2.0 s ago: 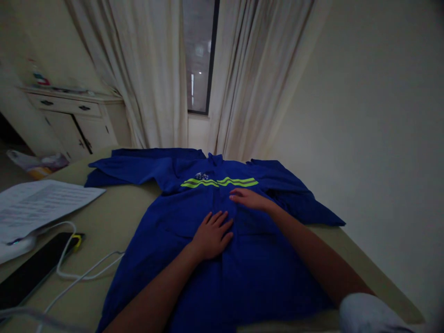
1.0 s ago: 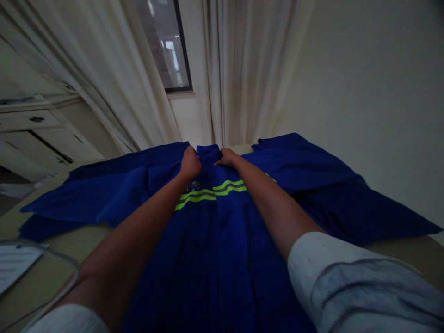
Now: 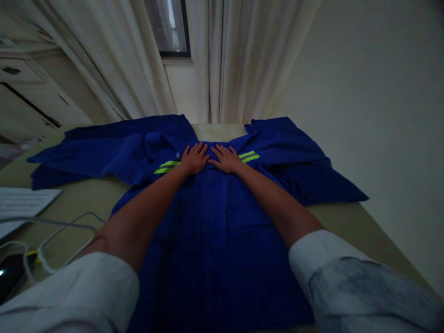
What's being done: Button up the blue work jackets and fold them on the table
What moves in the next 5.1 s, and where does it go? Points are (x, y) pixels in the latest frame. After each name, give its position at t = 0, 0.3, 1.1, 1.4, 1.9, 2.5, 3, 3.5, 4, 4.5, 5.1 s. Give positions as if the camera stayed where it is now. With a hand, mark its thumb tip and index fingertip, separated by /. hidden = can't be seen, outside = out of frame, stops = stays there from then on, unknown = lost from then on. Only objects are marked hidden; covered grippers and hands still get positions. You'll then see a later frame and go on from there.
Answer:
blue work jacket with neon stripes: (208, 185) (204, 194) (211, 193) (210, 193) (210, 199) (211, 199) (212, 200) (209, 201) stops
left hand: (209, 156)/(208, 146) (201, 211)/(203, 191) (211, 204)/(212, 186) (210, 220)/(210, 208) (207, 228)/(208, 225) (211, 230)/(213, 226) (211, 229)/(211, 224) stops
right hand: (208, 160)/(210, 148) (200, 231)/(201, 213) (216, 224)/(216, 218) (219, 217)/(220, 216) (222, 219)/(225, 217) (222, 225)/(220, 220) (219, 225)/(215, 221) (218, 223)/(215, 222) (215, 229)/(216, 224) (215, 229)/(216, 222) (215, 224)/(216, 221)

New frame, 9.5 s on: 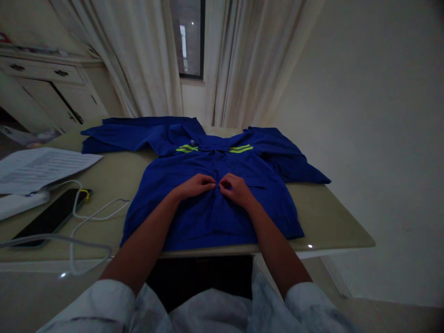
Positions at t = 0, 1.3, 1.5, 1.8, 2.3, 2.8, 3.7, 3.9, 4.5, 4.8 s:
left hand: (217, 186)/(216, 189) (214, 192)/(217, 192) (216, 191)/(218, 191) (217, 192)/(217, 193) (216, 189)/(222, 186) (213, 188)/(217, 190) (214, 187)/(216, 187) (213, 189)/(215, 188) (209, 186)/(215, 181) (206, 185)/(220, 176)

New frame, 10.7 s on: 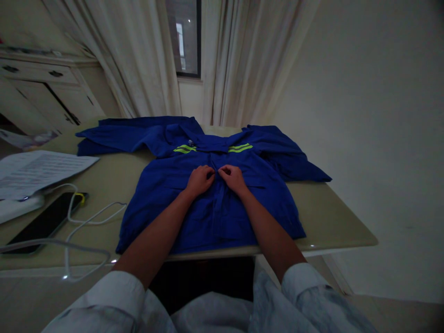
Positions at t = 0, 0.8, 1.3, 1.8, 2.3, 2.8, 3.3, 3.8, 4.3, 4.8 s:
left hand: (213, 175)/(214, 176) (214, 175)/(214, 178) (214, 175)/(214, 178) (215, 173)/(214, 176) (215, 173)/(215, 175) (216, 171)/(215, 173) (215, 166)/(213, 170) (217, 164)/(212, 170) (215, 164)/(211, 172) (213, 166)/(212, 172)

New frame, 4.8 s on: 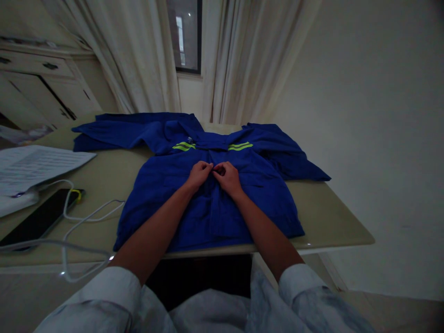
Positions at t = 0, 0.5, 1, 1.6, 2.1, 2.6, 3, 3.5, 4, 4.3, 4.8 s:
blue work jacket with neon stripes: (212, 166) (210, 169) (210, 190) (216, 189) stops
left hand: (212, 164)/(211, 170) (206, 172)/(205, 164) (208, 194)/(206, 183) (210, 174)/(215, 170) (210, 175)/(215, 170) (215, 174)/(218, 171) stops
right hand: (213, 172)/(214, 170) (211, 173)/(212, 168) (211, 185)/(216, 177) (222, 177)/(218, 172) (220, 176)/(221, 173) (221, 175)/(222, 173) (222, 171)/(221, 171) stops

